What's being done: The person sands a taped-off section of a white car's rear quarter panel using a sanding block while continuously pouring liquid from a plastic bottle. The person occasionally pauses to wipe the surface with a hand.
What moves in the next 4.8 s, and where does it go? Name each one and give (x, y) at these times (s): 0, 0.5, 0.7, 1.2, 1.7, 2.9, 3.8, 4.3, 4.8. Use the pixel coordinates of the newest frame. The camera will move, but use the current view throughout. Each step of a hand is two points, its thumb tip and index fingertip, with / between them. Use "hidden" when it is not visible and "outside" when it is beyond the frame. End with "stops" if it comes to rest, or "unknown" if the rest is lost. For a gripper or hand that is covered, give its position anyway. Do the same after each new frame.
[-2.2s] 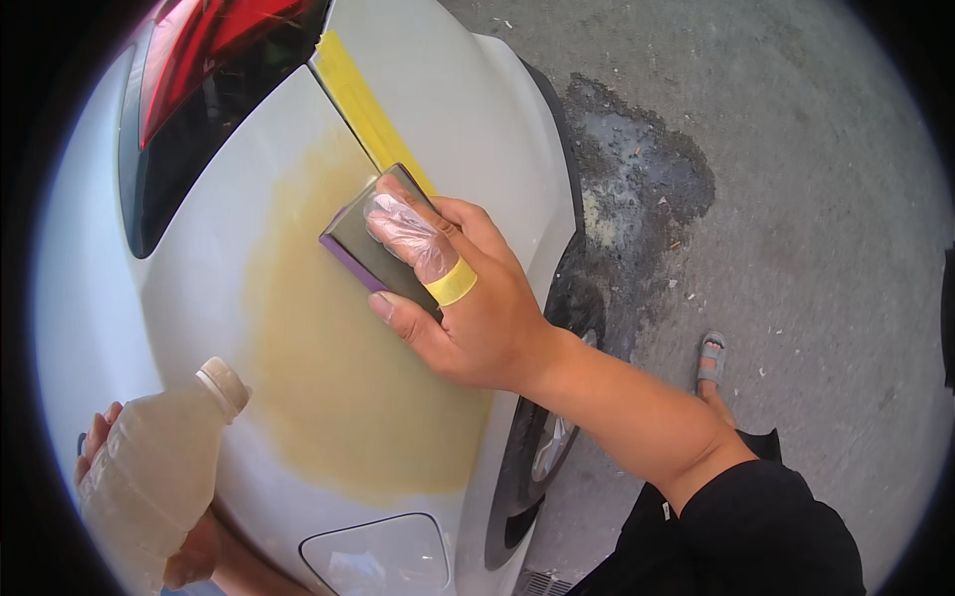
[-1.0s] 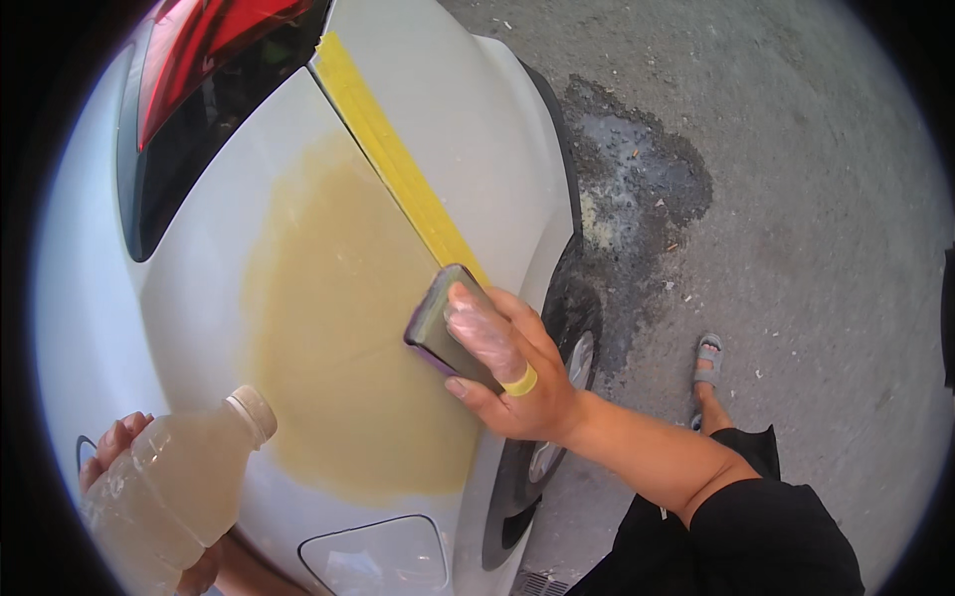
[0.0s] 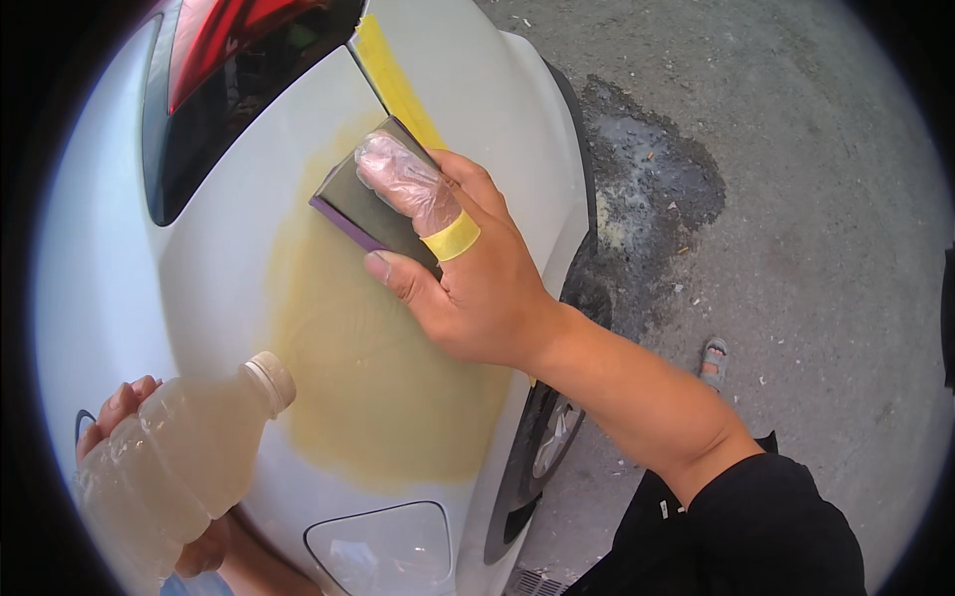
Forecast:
sanding block with purple sandpaper: (380, 201) (392, 233) (434, 414) (573, 328) (610, 525) (581, 482) (698, 451) (667, 504) (629, 551)
clear plastic bottle with white cap: (179, 459) (158, 463) (158, 468) (122, 479) (359, 522) (530, 566) (652, 520) (626, 557) (594, 585)
left hand: (165, 554)/(93, 404) (170, 541)/(96, 387) (165, 529)/(90, 390) (196, 502)/(92, 364) (335, 480)/(267, 494) (372, 421)/(303, 351) (443, 273)/(402, 188) (481, 313)/(446, 231) (481, 426)/(482, 373)
right hand: (398, 309)/(380, 228) (398, 312)/(390, 235) (433, 440)/(411, 413) (622, 294)/(585, 216) (694, 521)/(563, 443) (617, 423)/(455, 412) (755, 417)/(585, 376) (702, 490)/(588, 436) (646, 545)/(575, 500)

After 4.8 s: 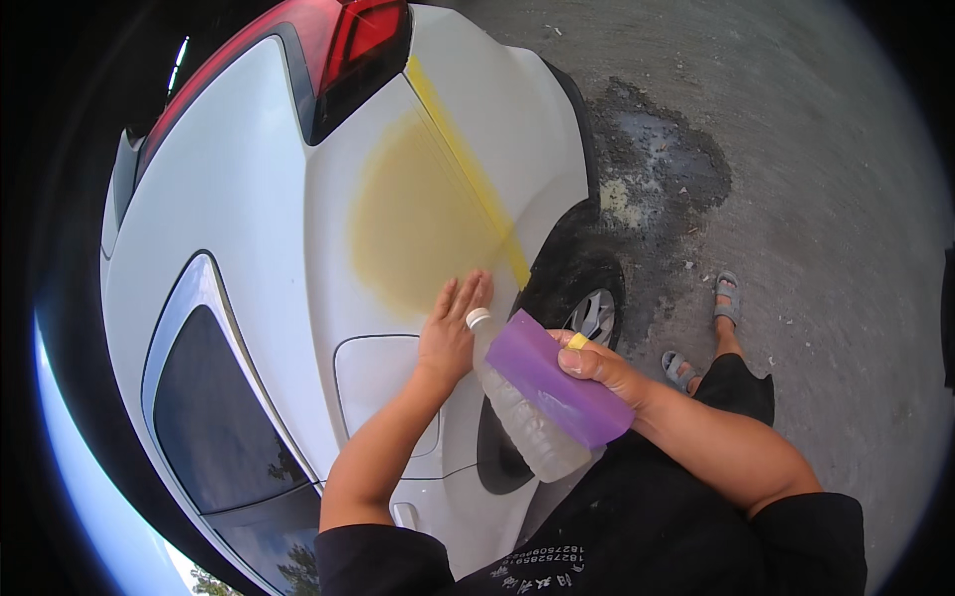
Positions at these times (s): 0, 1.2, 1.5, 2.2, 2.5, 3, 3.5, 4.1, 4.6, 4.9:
sanding block with purple sandpaper: (555, 381) (537, 419) (557, 422) (520, 359) (530, 331) (451, 366) (480, 282) (420, 369) (494, 269) (526, 283)
clear plastic bottle with white cap: (527, 410) (508, 440) (524, 442) (484, 377) (493, 352) (429, 397) (433, 315) (403, 396) (457, 295) (492, 308)
left hand: (480, 321)/(481, 276) (438, 231)/(397, 187) (481, 346)/(485, 305) (431, 162)/(386, 116) (460, 186)/(428, 134) (395, 293)/(342, 256) (424, 160)/(374, 118) (382, 310)/(333, 271) (433, 157)/(395, 110) (474, 236)/(457, 178)
right hand: (553, 353)/(522, 342) (531, 403)/(502, 374) (552, 406)/(525, 382) (510, 339)/(484, 311) (523, 303)/(496, 288) (427, 337)/(416, 319) (478, 238)/(445, 252) (390, 335)/(391, 326) (487, 226)/(462, 243) (517, 244)/(493, 255)

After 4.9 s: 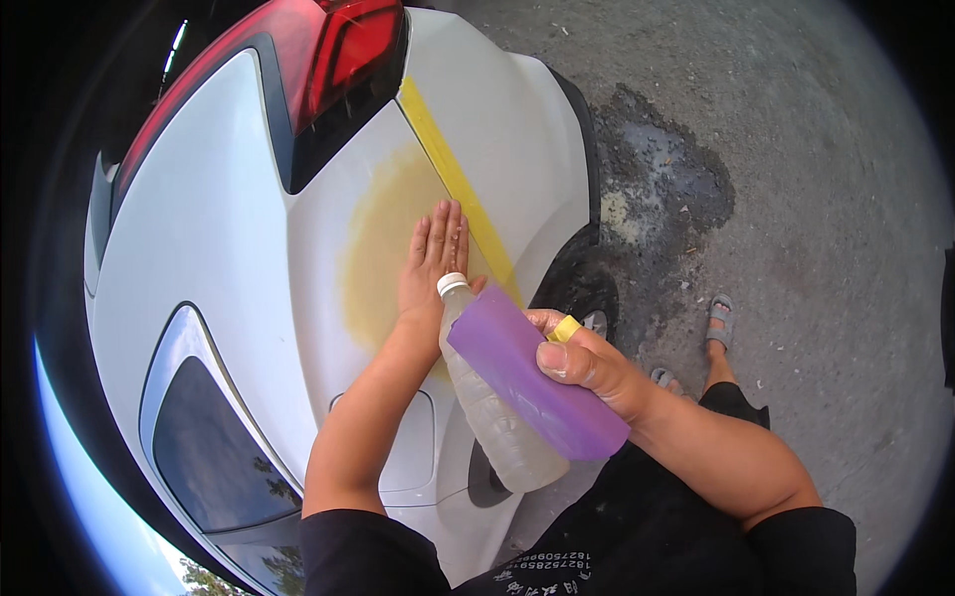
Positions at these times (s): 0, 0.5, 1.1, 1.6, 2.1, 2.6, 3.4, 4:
sanding block with purple sandpaper: (534, 374) (555, 378) (554, 445) (540, 477) (551, 472) (542, 493) (482, 396) (469, 391)
clear plastic bottle with white cap: (498, 399) (516, 397) (528, 463) (517, 490) (533, 492) (515, 512) (312, 415) (298, 389)
left hand: (473, 274)/(458, 211) (466, 225)/(441, 167) (480, 364)/(488, 321) (480, 364)/(484, 317) (469, 439)/(466, 396) (501, 464)/(492, 450) (349, 433)/(307, 345) (322, 423)/(275, 339)
right hand: (531, 348)/(498, 328) (555, 359)/(516, 333) (554, 431)/(528, 405) (535, 472)/(519, 436) (545, 463)/(530, 438) (545, 484)/(515, 454) (473, 416)/(490, 382) (453, 417)/(488, 380)

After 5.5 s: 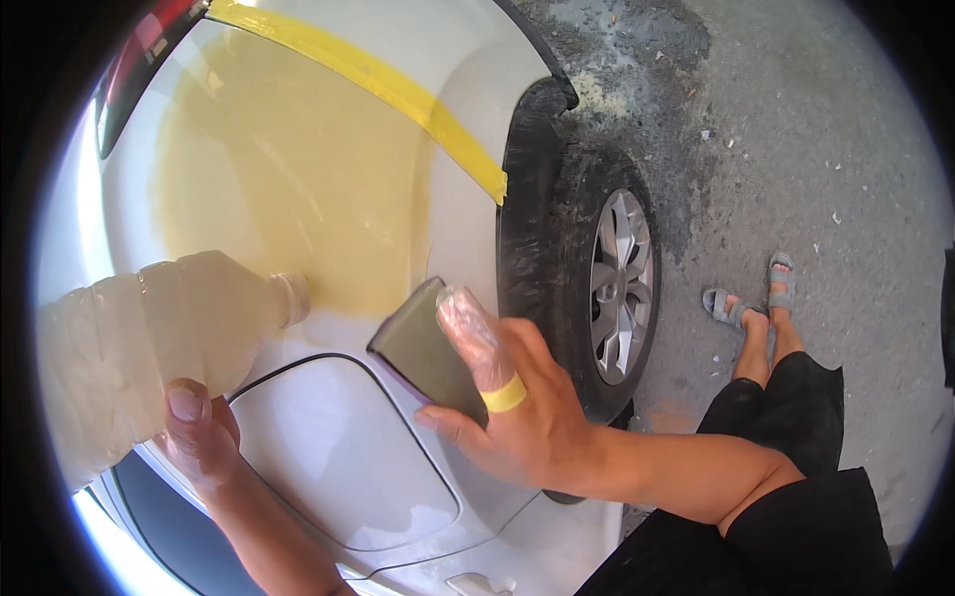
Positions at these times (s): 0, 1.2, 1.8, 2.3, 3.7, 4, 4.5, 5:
sanding block with purple sandpaper: (436, 358) (447, 365) (442, 299) (440, 281) (481, 180) (480, 175) (490, 185) (501, 209)
clear plastic bottle with white cap: (157, 350) (159, 356) (154, 366) (155, 375) (184, 364) (196, 369) (201, 383) (205, 390)
left hand: (174, 374)/(136, 283) (188, 384)/(142, 286) (194, 397)/(142, 302) (200, 405)/(143, 300) (222, 424)/(155, 296) (223, 443)/(148, 310) (186, 447)/(149, 326) (164, 441)/(147, 334)
right hand: (431, 395)/(454, 287) (438, 400)/(464, 304) (421, 332)/(456, 230) (424, 336)/(457, 228) (497, 246)/(476, 151) (500, 244)/(477, 149) (502, 249)/(483, 141) (505, 261)/(487, 150)

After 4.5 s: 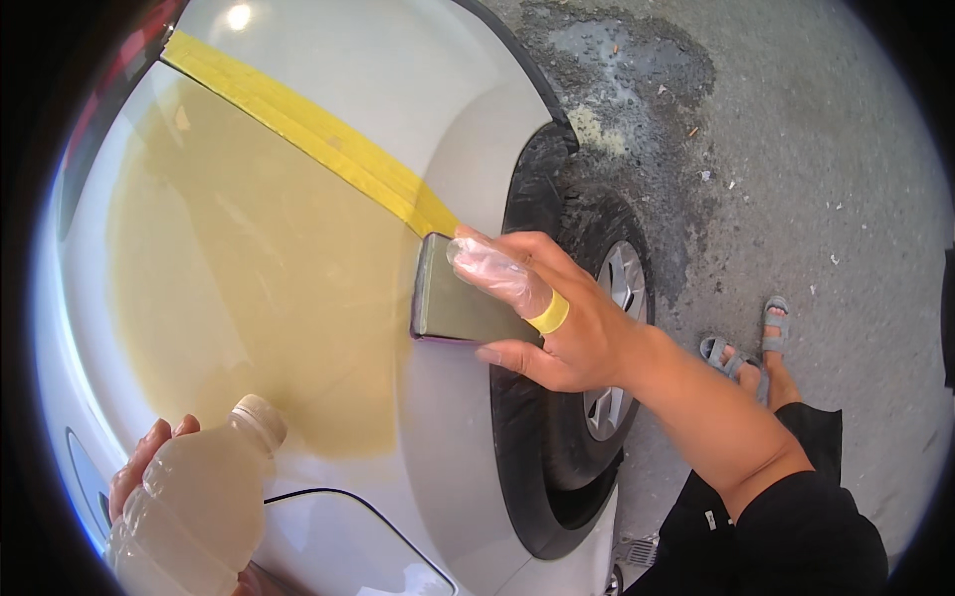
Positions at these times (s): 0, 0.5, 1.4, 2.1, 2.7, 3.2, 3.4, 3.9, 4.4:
sanding block with purple sandpaper: (475, 294) (487, 321) (485, 339) (472, 325) (473, 383) (459, 353) (452, 360) (462, 410) (442, 348)
left hand: (196, 584)/(128, 434) (174, 576)/(127, 437) (189, 576)/(135, 435) (194, 565)/(138, 422) (215, 575)/(138, 429) (261, 582)/(141, 425) stops
right hand: (488, 358)/(465, 247) (491, 370)/(471, 257) (489, 382)/(467, 297) (478, 387)/(465, 285) (478, 425)/(458, 342) (472, 424)/(454, 331) (472, 423)/(455, 337) (470, 442)/(457, 359) (453, 433)/(451, 339)

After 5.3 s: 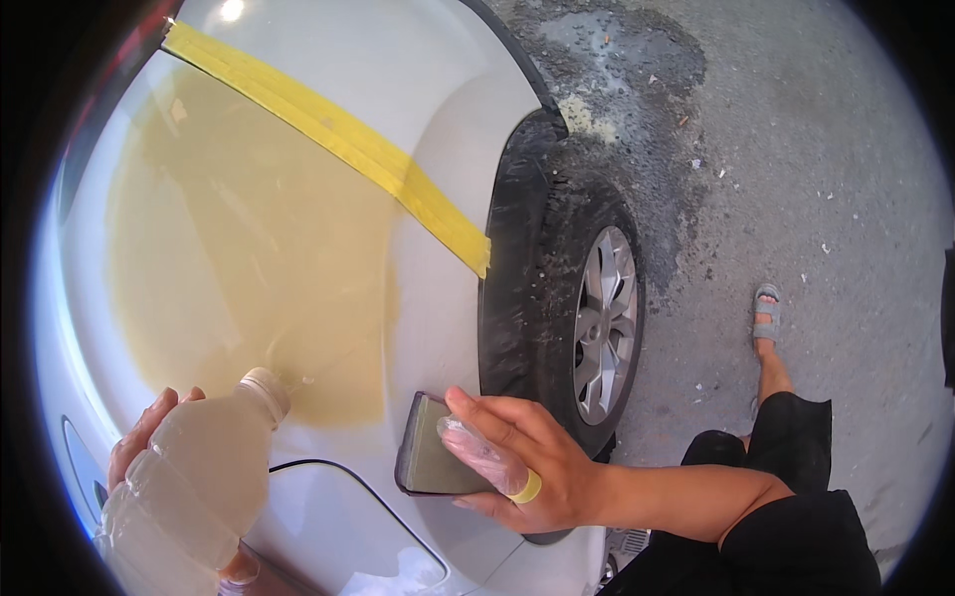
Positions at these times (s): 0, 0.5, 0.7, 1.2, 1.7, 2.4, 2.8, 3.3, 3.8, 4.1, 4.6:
sanding block with purple sandpaper: (452, 447) (438, 334) (457, 475) (433, 392) (440, 371) (428, 263) (418, 260) (407, 356) (419, 450) (403, 324) (410, 447)
left hand: (250, 553)/(132, 404) (247, 542)/(139, 390) (227, 554)/(133, 401) (243, 553)/(139, 396) (249, 548)/(150, 390) (255, 542)/(140, 384) (251, 537)/(149, 389) (237, 534)/(154, 390) (257, 547)/(153, 393) (251, 538)/(149, 386) (245, 541)/(156, 389)
right hand: (456, 482)/(440, 406) (452, 420)/(442, 332) (465, 500)/(450, 443) (446, 459)/(438, 383) (444, 423)/(444, 330) (421, 355)/(421, 250) (419, 346)/(426, 241) (419, 411)/(416, 317) (432, 478)/(415, 406) (413, 385)/(413, 285) (430, 477)/(403, 404)

